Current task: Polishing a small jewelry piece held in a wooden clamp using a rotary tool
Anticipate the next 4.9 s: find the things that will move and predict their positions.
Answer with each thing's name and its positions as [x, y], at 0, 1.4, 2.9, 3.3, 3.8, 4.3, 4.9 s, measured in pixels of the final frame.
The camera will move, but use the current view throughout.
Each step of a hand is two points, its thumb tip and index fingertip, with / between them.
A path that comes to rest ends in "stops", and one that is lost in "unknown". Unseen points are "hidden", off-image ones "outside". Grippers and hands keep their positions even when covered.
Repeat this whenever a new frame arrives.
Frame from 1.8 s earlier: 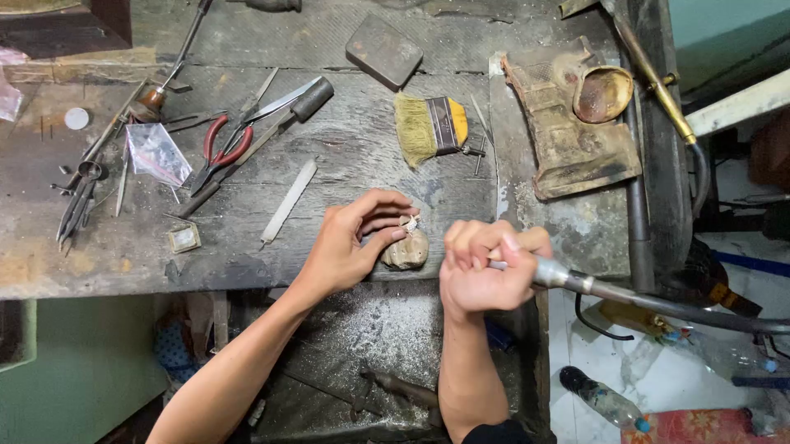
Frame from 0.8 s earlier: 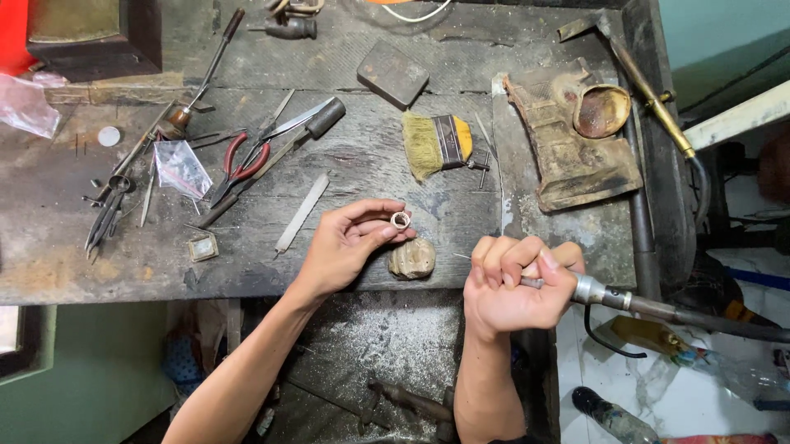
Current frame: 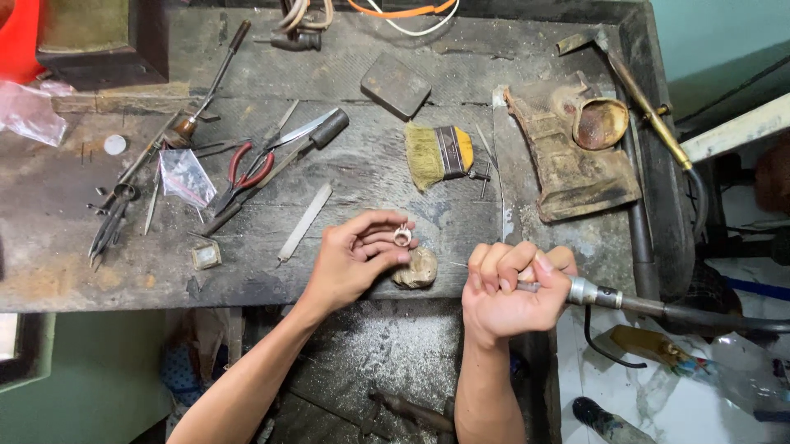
small silver ring: [402, 237] [417, 246] stops
flex-shaft rotary tool handpiece: [578, 291] [524, 269] [512, 266] [512, 265] [511, 266] [516, 268] [518, 269]
left hand: [412, 260]/[406, 216] [409, 255]/[418, 243] stops
right hand: [541, 261]/[537, 278] [492, 238]/[489, 260] [473, 236]/[476, 259] [473, 236]/[474, 260] [473, 236]/[474, 260] [482, 239]/[481, 262] [483, 240]/[481, 261]

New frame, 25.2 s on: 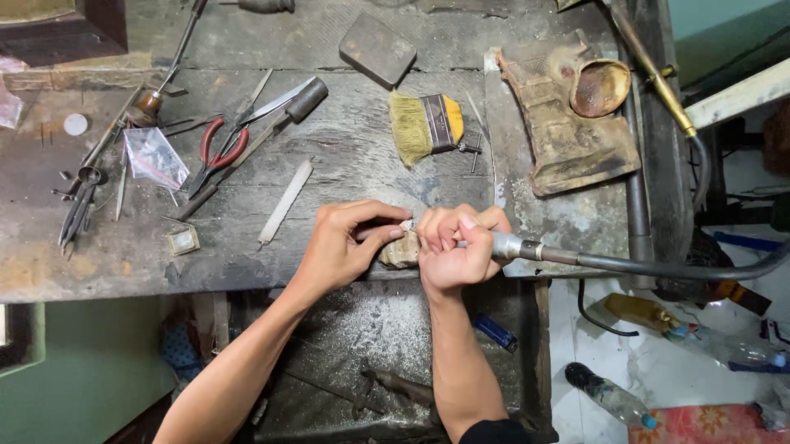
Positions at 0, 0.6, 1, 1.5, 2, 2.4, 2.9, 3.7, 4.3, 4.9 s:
flex-shaft rotary tool handpiece: [505, 245] [502, 243] [493, 237] [529, 254] [526, 250] [515, 245] [510, 246] [506, 237] [506, 237] [509, 245]
right hand: [467, 213]/[466, 240] [460, 211]/[463, 236] [452, 210]/[456, 234] [489, 223]/[487, 243] [484, 219]/[484, 241] [477, 213]/[476, 237] [472, 216]/[470, 238] [463, 209]/[467, 233] [463, 208]/[465, 232] [469, 214]/[469, 238]

